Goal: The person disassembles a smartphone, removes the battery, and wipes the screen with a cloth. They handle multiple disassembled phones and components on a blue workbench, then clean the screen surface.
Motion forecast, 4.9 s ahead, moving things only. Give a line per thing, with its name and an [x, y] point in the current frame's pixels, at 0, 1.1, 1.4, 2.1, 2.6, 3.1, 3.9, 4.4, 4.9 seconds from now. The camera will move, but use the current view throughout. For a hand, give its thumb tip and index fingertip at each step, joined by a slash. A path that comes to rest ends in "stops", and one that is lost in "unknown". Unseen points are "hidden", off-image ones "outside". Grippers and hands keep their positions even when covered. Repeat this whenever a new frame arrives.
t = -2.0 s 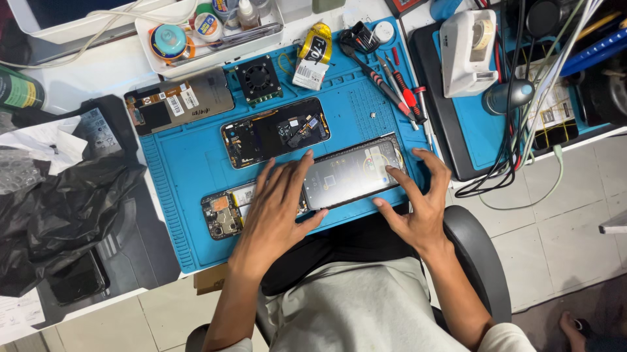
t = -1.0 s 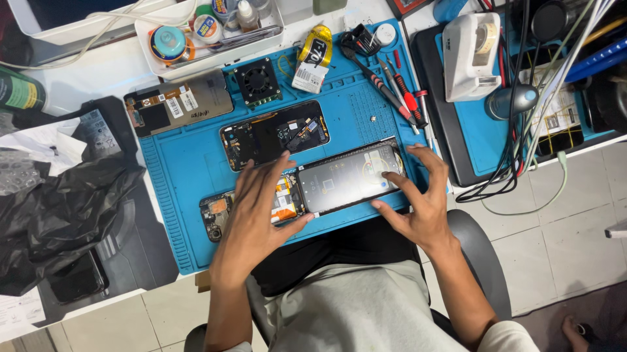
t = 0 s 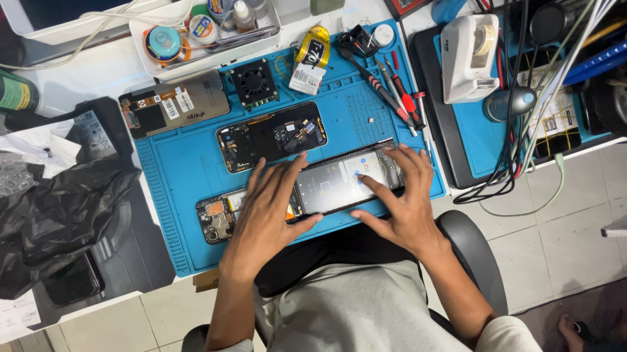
right hand: [350, 214]/[362, 179] [344, 229]/[353, 198] [344, 227]/[354, 197] [334, 210]/[348, 169] [333, 207]/[348, 167] [333, 208]/[349, 168] [337, 218]/[350, 177] [342, 225]/[355, 187] [349, 227]/[367, 186]

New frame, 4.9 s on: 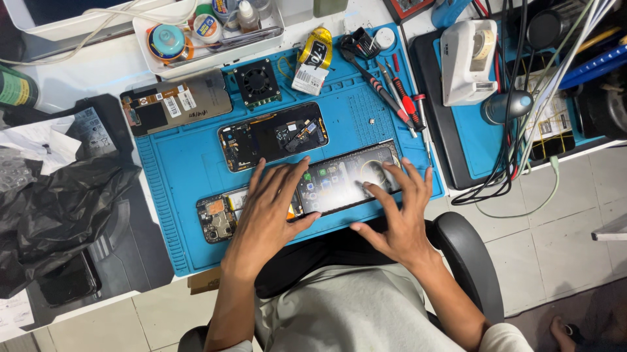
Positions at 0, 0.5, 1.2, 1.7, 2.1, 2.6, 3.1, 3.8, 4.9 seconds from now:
left hand: [319, 216]/[304, 156] [319, 217]/[305, 157] [320, 217]/[304, 157] [317, 229]/[273, 151] [108, 234]/[66, 208] [94, 225]/[74, 209] [96, 223]/[78, 208] stops
right hand: [348, 225]/[367, 185] [355, 215]/[378, 183] [363, 209]/[389, 177] [361, 212]/[380, 185] [367, 203]/[390, 170] [363, 202]/[383, 167] [358, 212]/[371, 173] stops

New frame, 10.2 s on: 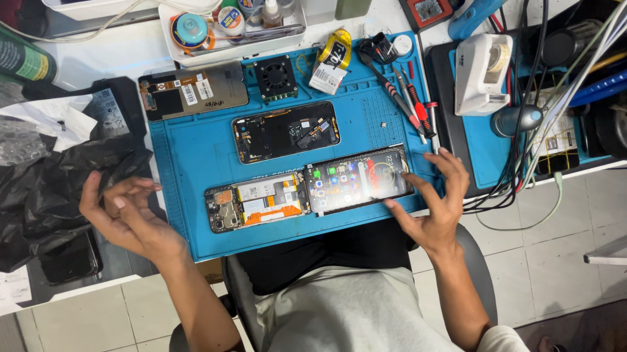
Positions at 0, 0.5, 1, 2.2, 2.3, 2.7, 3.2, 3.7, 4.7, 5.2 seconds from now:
left hand: [115, 198]/[100, 178] [119, 196]/[105, 178] [219, 216]/[183, 179] [239, 234]/[232, 203] [239, 234]/[232, 207] stops
right hand: [383, 200]/[405, 178] [354, 221]/[374, 194] [320, 231]/[327, 209] [272, 247]/[270, 227] stops

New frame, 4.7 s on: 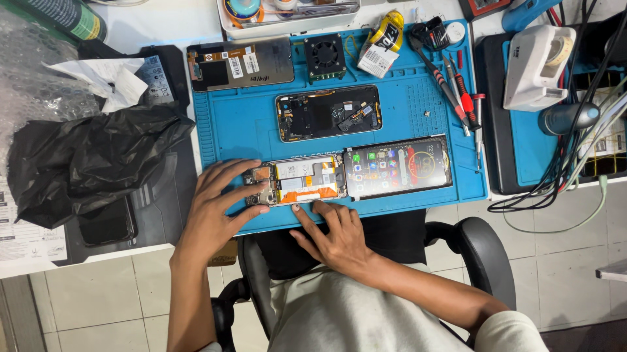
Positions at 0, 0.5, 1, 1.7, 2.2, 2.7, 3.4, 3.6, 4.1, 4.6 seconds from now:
left hand: [267, 214]/[264, 186] [267, 215]/[265, 186] [267, 214]/[265, 186] [266, 213]/[246, 156] [260, 208]/[236, 154] [260, 208]/[238, 153] [266, 190]/[262, 180] [264, 184]/[262, 178] stops
right hand: [296, 232]/[297, 207] [295, 233]/[297, 207] [295, 233]/[297, 207] [351, 231]/[362, 210] [388, 194]/[401, 174] [421, 177]/[439, 161] [407, 198]/[454, 136] [408, 198]/[455, 137] [411, 198]/[452, 134] [410, 195]/[431, 130]

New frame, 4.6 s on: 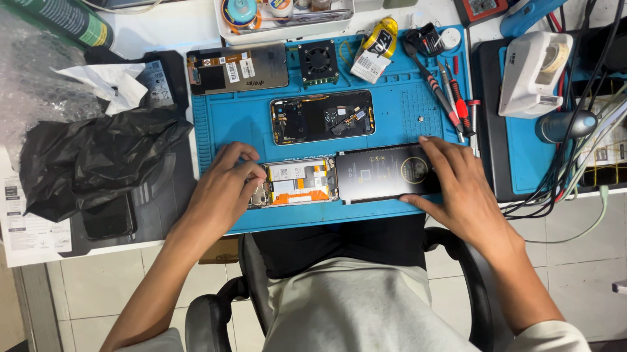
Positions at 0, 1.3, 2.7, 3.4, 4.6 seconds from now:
left hand: [261, 181]/[258, 175] [258, 183]/[257, 177] [263, 196]/[262, 186] [260, 188]/[258, 184] [328, 168]/[326, 165]
right hand: [403, 200]/[424, 135] [386, 201]/[374, 144] [388, 205]/[372, 139] [386, 203]/[375, 139] [391, 205]/[374, 137]

